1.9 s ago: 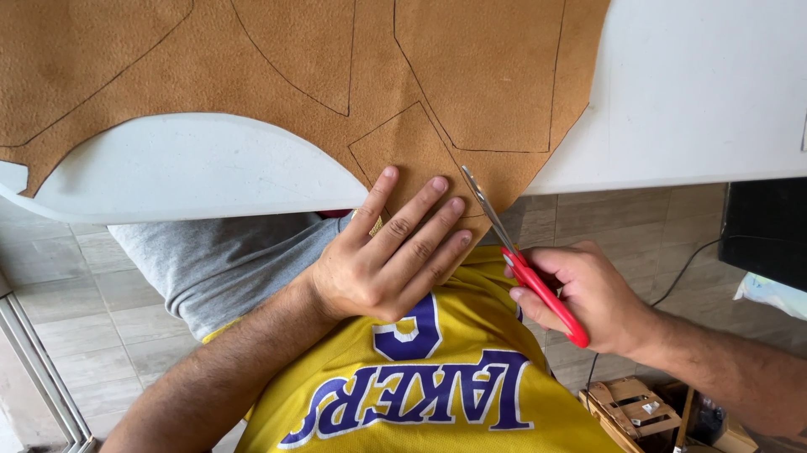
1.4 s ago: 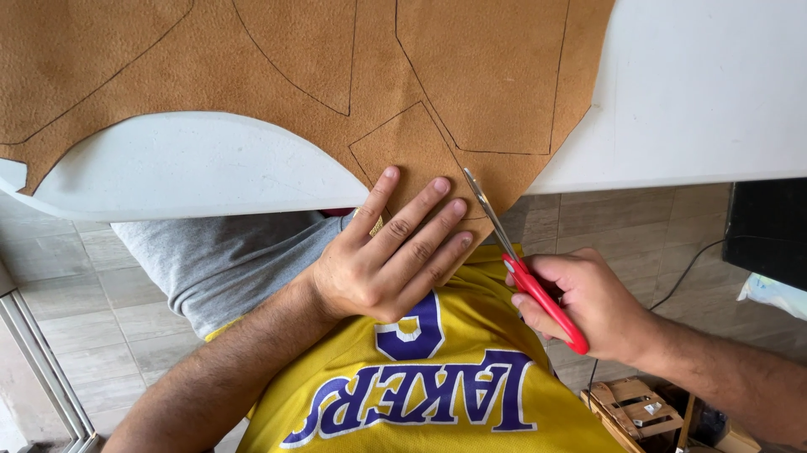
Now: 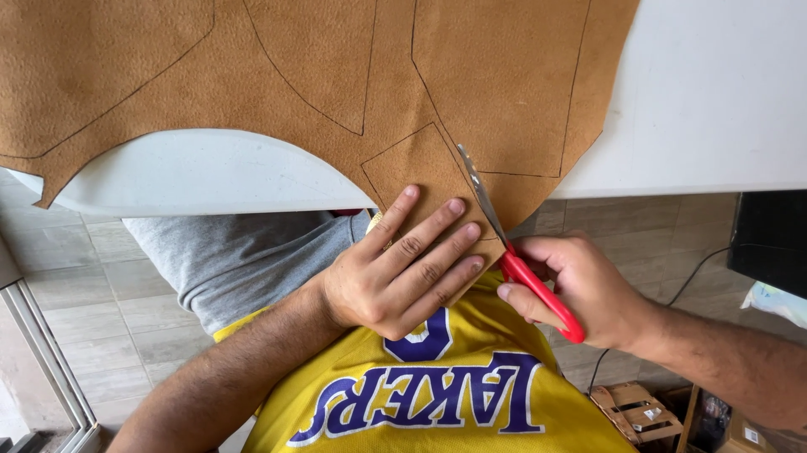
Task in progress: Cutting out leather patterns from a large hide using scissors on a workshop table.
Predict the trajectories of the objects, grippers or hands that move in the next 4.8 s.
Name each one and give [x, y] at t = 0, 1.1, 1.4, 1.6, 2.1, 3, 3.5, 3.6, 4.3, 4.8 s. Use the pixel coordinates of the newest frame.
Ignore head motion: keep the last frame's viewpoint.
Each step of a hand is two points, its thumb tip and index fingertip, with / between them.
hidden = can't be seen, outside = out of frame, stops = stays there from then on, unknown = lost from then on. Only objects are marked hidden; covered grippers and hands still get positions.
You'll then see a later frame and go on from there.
red-handled scissors: [513, 258] [508, 251] [505, 251] [499, 244] [499, 250] [495, 241] [494, 235] [492, 231] [481, 225] [535, 295]
large tan leather hide: [334, 73] [327, 72] [326, 73] [324, 76] [321, 79] [323, 85] [323, 84] [326, 88] [315, 89] [287, 46]
left hand: [462, 276]/[482, 256] [456, 288]/[478, 268] [459, 295]/[470, 279] [456, 299]/[471, 283] [452, 305]/[469, 289] [452, 328]/[480, 310] [458, 328]/[480, 312] [464, 329]/[483, 316] [456, 338]/[481, 321] [405, 239]/[464, 139]
right hand: [498, 293]/[525, 298] [498, 282]/[503, 290] [494, 292]/[502, 295] [492, 292]/[501, 293] [500, 295]/[499, 296] [467, 286]/[477, 275] [471, 292]/[485, 279] [479, 267]/[488, 274] [454, 270]/[463, 262] [533, 339]/[519, 324]

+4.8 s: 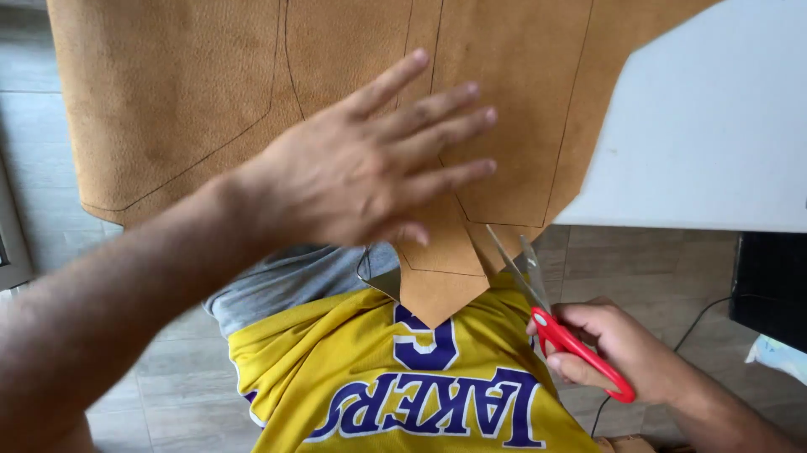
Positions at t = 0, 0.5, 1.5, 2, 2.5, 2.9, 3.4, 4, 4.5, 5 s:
red-handled scissors: [545, 321] [547, 345] [521, 295] [532, 268] [534, 271] [530, 270] [530, 269] [521, 281] [532, 257] [526, 266]
large tan leather hide: [353, 88] [318, 63] [364, 103] [370, 111] [374, 116] [373, 114] [372, 116] [373, 118] [368, 118] [374, 120]
left hand: [435, 255]/[492, 171] [463, 170]/[481, 68] [535, 209]/[532, 205] [552, 231]/[541, 225] [556, 249]/[551, 226] [554, 252]/[549, 227] [549, 256]/[550, 228] [553, 248]/[547, 227] stops
right hand: [544, 361]/[529, 348] [544, 384]/[518, 355] [505, 332]/[494, 315] [502, 302]/[499, 309] [499, 302]/[501, 314] [496, 299]/[497, 311] [501, 295]/[502, 311] [493, 306]/[490, 314] [499, 290]/[500, 302] [493, 292]/[498, 308]

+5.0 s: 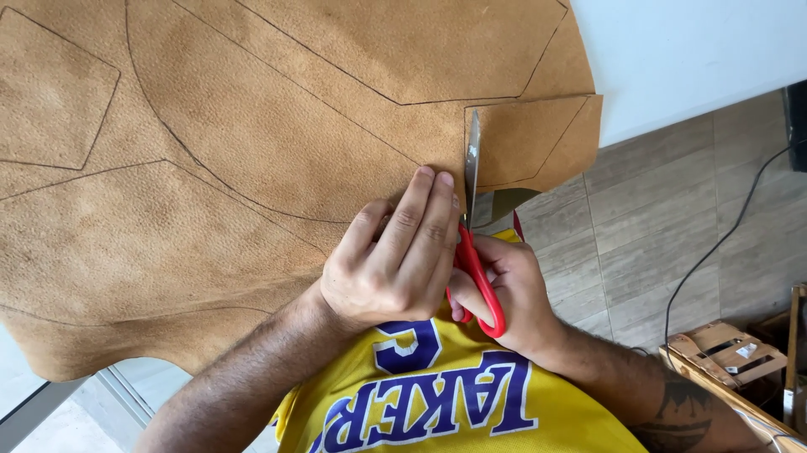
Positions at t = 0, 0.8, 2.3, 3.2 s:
red-handled scissors: [467, 234] [475, 218] [475, 216] [487, 274]
large tan leather hide: [248, 145] [257, 152] [259, 159] [256, 149]
left hand: [446, 236]/[453, 201] [470, 288]/[458, 211] [449, 264]/[458, 231] [558, 146]/[614, 90]
right hand: [440, 273]/[450, 287] [444, 261]/[454, 268] [449, 252]/[463, 272] [445, 243]/[463, 269]

